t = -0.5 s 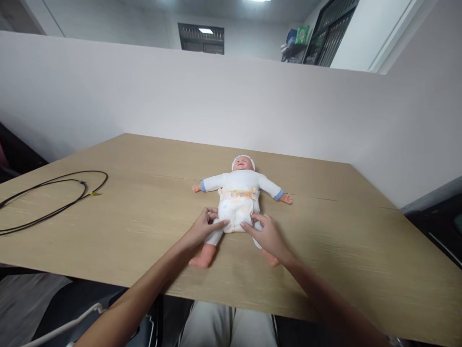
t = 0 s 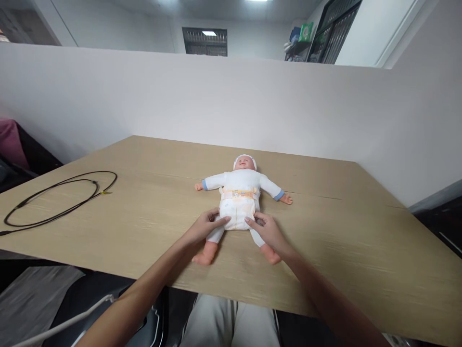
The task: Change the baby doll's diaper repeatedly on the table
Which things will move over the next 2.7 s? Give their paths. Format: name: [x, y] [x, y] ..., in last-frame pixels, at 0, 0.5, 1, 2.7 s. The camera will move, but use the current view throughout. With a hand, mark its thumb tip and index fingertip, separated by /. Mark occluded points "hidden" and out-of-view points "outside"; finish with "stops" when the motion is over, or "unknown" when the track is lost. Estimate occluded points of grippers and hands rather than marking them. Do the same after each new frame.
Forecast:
left hand: [231, 218]/[233, 216] [229, 207]/[229, 214] [233, 228]/[233, 221] [219, 196]/[218, 194]
right hand: [245, 217]/[246, 223] [246, 219]/[245, 221] [242, 227]/[244, 224] [266, 202]/[266, 200]

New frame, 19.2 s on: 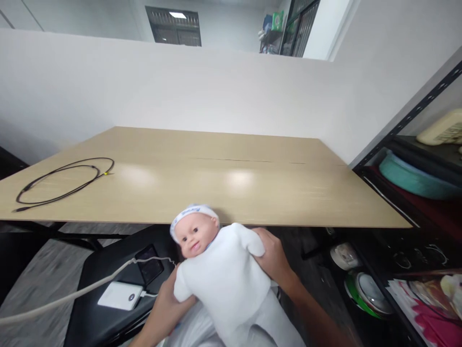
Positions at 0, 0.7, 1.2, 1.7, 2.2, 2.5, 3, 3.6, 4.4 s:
baby doll in white outfit: [235, 287] [241, 202] [239, 196] [240, 179] [238, 166] [238, 163] [238, 161] [237, 159] [238, 155]
left hand: [195, 286]/[193, 264] [220, 189]/[222, 182] [216, 183]/[212, 174] [222, 166]/[217, 159] [221, 156]/[217, 150] [221, 153]/[216, 148] [215, 156]/[210, 149] [211, 155]/[208, 150] [210, 162]/[207, 156]
right hand: [253, 246]/[248, 238] [269, 188]/[267, 184] [266, 182]/[265, 178] [263, 168]/[264, 164] [260, 158]/[259, 154] [258, 156]/[259, 153] [259, 161]/[263, 153] [264, 158]/[265, 153] [263, 165]/[268, 154]

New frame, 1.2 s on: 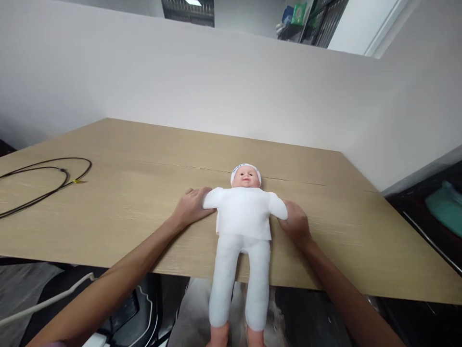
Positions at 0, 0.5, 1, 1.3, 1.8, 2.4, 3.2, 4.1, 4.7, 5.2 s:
baby doll in white outfit: [244, 228] [247, 201] [245, 182] [245, 177] [245, 175] [244, 172] stops
white diaper with orange trim: outside outside outside outside outside outside outside [260, 344] outside [240, 307]
left hand: [216, 207]/[211, 193] [224, 183]/[220, 172] [224, 168]/[220, 159] [225, 164]/[220, 156] [217, 167]/[212, 158] [212, 164]/[209, 158] [210, 176]/[207, 167] outside/[253, 341] outside [225, 342]/[224, 309]
right hand: [281, 212]/[279, 205] [277, 189]/[278, 184] [272, 174]/[272, 168] [270, 170]/[272, 166] [271, 178]/[277, 168] [277, 174]/[279, 168] [278, 188]/[285, 174] unknown

